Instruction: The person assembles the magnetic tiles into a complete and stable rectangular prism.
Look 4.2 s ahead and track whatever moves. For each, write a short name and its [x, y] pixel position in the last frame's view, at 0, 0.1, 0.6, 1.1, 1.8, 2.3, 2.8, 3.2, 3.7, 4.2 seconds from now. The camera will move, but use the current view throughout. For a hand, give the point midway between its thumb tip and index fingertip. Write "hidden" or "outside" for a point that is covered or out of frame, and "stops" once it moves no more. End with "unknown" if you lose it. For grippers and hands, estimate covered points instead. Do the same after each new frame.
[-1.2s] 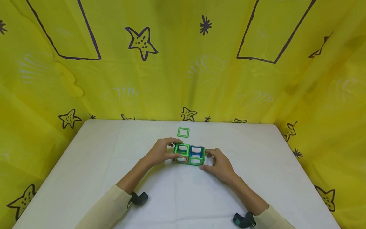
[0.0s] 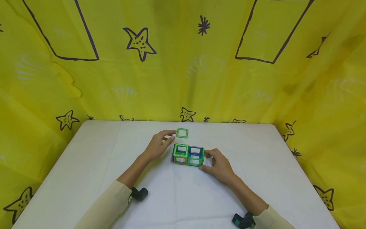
green square magnetic tile: [182, 133] [182, 133] [182, 133] [182, 133] [183, 133] [183, 134] [184, 132] [186, 132] [193, 142] [196, 149]
left hand: [178, 135] [178, 134] [182, 132] [183, 133] [184, 133] [184, 134] [185, 133] [187, 133] [193, 143] [197, 150]

